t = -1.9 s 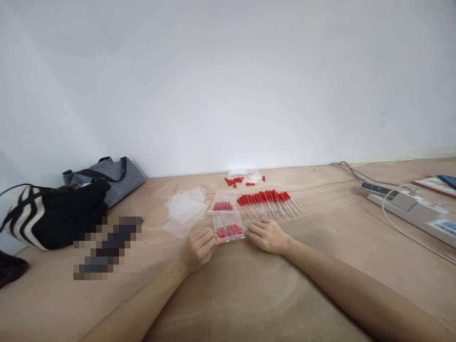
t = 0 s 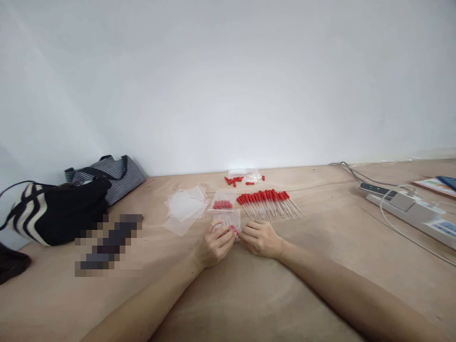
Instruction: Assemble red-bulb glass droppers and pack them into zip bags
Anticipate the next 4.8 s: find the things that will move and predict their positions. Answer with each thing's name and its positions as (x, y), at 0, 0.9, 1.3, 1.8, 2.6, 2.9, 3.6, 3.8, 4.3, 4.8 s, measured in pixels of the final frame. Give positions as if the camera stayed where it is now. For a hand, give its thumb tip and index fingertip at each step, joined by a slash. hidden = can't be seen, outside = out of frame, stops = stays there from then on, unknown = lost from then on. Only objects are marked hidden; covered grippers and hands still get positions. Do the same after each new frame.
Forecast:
zip bag of red-bulb droppers: (227, 225) (226, 225) (226, 230) (225, 232) (222, 196) stops
clear zip bag: hidden hidden hidden hidden hidden hidden (195, 208) (231, 244) (239, 246) (237, 246)
left hand: (232, 238)/(237, 239) (219, 234)/(216, 239) (217, 244)/(206, 242) (216, 227)/(212, 221) (218, 191)/(216, 190) (212, 194)/(209, 191) (193, 224)/(199, 215) (225, 250)/(235, 240) (242, 264)/(246, 239) (242, 264)/(247, 236)
right hand: (242, 238)/(242, 239) (248, 236)/(244, 238) (243, 245)/(251, 240) (238, 244)/(227, 240) (264, 255)/(253, 245) (263, 255)/(253, 246) (264, 251)/(253, 243) (263, 247)/(253, 239) (264, 249)/(257, 245) (268, 279)/(249, 255)

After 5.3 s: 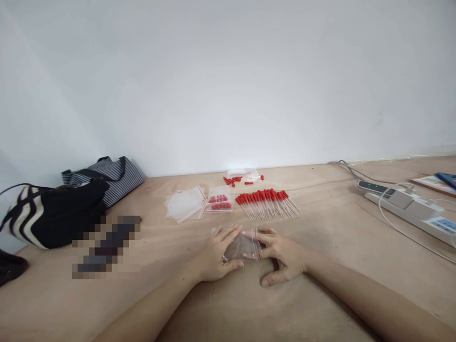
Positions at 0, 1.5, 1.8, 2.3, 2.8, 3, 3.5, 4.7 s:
red-bulb glass dropper: hidden (270, 222) (251, 237) (242, 246) (238, 248) stops
red-bulb glass dropper: hidden hidden hidden hidden hidden hidden (254, 200) (265, 225)
left hand: (242, 266)/(243, 228) (240, 258)/(242, 231) (241, 258)/(243, 231) (229, 264)/(234, 237) (230, 264)/(234, 238) (230, 264)/(233, 238) (231, 266)/(234, 240) (230, 263)/(233, 232)
right hand: (265, 290)/(244, 261) (270, 217)/(275, 210) (253, 238)/(254, 238) (252, 246)/(256, 245) (260, 212)/(260, 213) (246, 200)/(249, 196) (246, 195)/(246, 196) (272, 217)/(275, 218)

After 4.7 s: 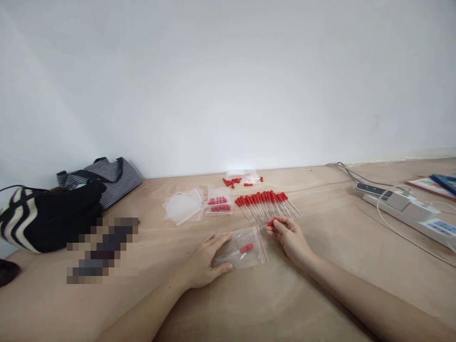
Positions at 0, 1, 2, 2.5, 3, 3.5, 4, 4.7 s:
red-bulb glass dropper: (266, 227) (238, 245) stops
red-bulb glass dropper: hidden (281, 204) (272, 226) (253, 243) (235, 240) stops
red-bulb glass dropper: hidden hidden hidden hidden hidden hidden (275, 203) (270, 230)
right hand: (273, 219)/(276, 220) (275, 207)/(274, 208) (269, 222)/(274, 214) (260, 244)/(263, 240) (250, 246)/(256, 247) (267, 209)/(269, 214) (267, 204)/(271, 208) (268, 227)/(268, 232)

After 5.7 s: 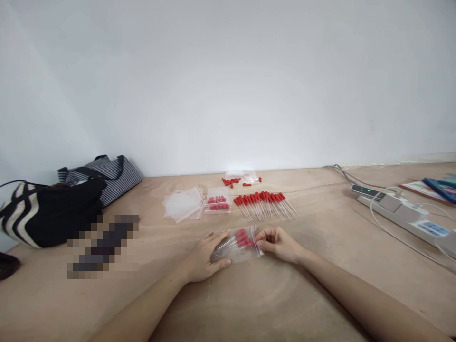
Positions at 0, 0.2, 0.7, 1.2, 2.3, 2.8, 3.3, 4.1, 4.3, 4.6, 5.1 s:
clear zip bag: (236, 245) (236, 245) (235, 244) (238, 243) (237, 242) (235, 243) (235, 244) (227, 236) (225, 233) stops
red-bulb glass dropper: hidden hidden hidden (276, 204) (268, 227) (249, 245) (238, 253) hidden hidden hidden hidden
left hand: (229, 261)/(232, 231) (229, 261)/(232, 232) (230, 261)/(232, 231) (230, 262)/(232, 233) (229, 262)/(231, 233) (229, 261)/(233, 233) (229, 261)/(233, 234) (224, 257)/(230, 258) (218, 252)/(222, 256) (217, 248)/(221, 250) (215, 245)/(219, 248)
right hand: (256, 245)/(258, 245) (254, 251)/(252, 247) (247, 242)/(250, 243) (269, 203)/(272, 210) (265, 221)/(267, 215) (253, 246)/(259, 242) (249, 251)/(257, 247) (251, 243)/(248, 240) (247, 240)/(247, 239) (243, 239)/(246, 240) (245, 237)/(243, 236)

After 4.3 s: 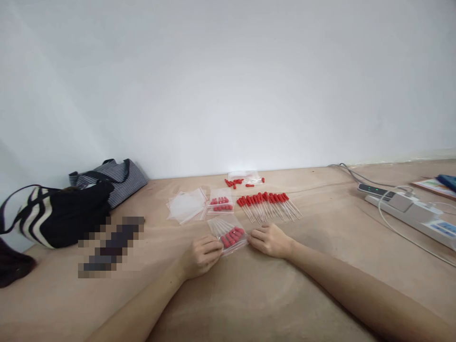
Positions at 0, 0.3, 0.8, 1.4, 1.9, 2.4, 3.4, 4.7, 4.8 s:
clear zip bag: (228, 234) (227, 232) (227, 230) (228, 229) (228, 228) (227, 228) (226, 230) (220, 200) (221, 194)
left hand: (221, 252)/(225, 257) (220, 249)/(224, 251) (218, 246)/(222, 248) (218, 245)/(224, 246) (221, 244)/(227, 245) (226, 243)/(232, 243) (215, 243)/(219, 247) (217, 199)/(208, 187) (220, 193)/(212, 182)
right hand: (250, 241)/(250, 240) (246, 240)/(249, 241) (248, 237)/(246, 237) (246, 239)/(245, 238) (242, 240)/(243, 240) (236, 242)/(238, 243) (241, 239)/(243, 242) (260, 260)/(250, 251) (259, 258)/(249, 251)

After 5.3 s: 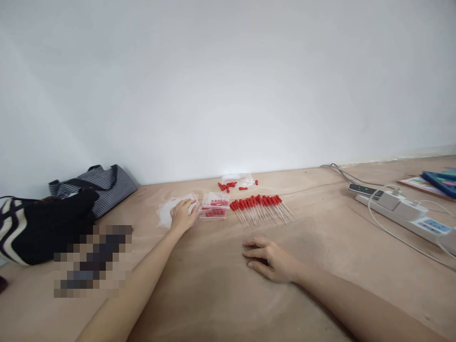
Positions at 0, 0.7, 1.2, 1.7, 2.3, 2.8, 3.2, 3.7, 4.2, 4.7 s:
clear zip bag: (180, 209) (174, 214) (211, 252) (222, 255) (223, 255) (229, 254) stops
red-bulb glass dropper: hidden hidden hidden hidden hidden hidden (272, 205) (270, 205) (268, 229) (237, 256)
left hand: (197, 206)/(196, 202) (180, 222)/(179, 217) (217, 260)/(223, 255) (241, 278)/(235, 235) (239, 275)/(237, 237) (234, 264)/(238, 237) stops
right hand: (252, 267)/(241, 259) (251, 267)/(241, 258) (255, 251)/(247, 248) (251, 266)/(243, 256) (257, 303)/(234, 262) (257, 273)/(246, 260) (259, 197)/(261, 200) (269, 189)/(269, 191) (273, 218)/(276, 220) (249, 255)/(247, 256)

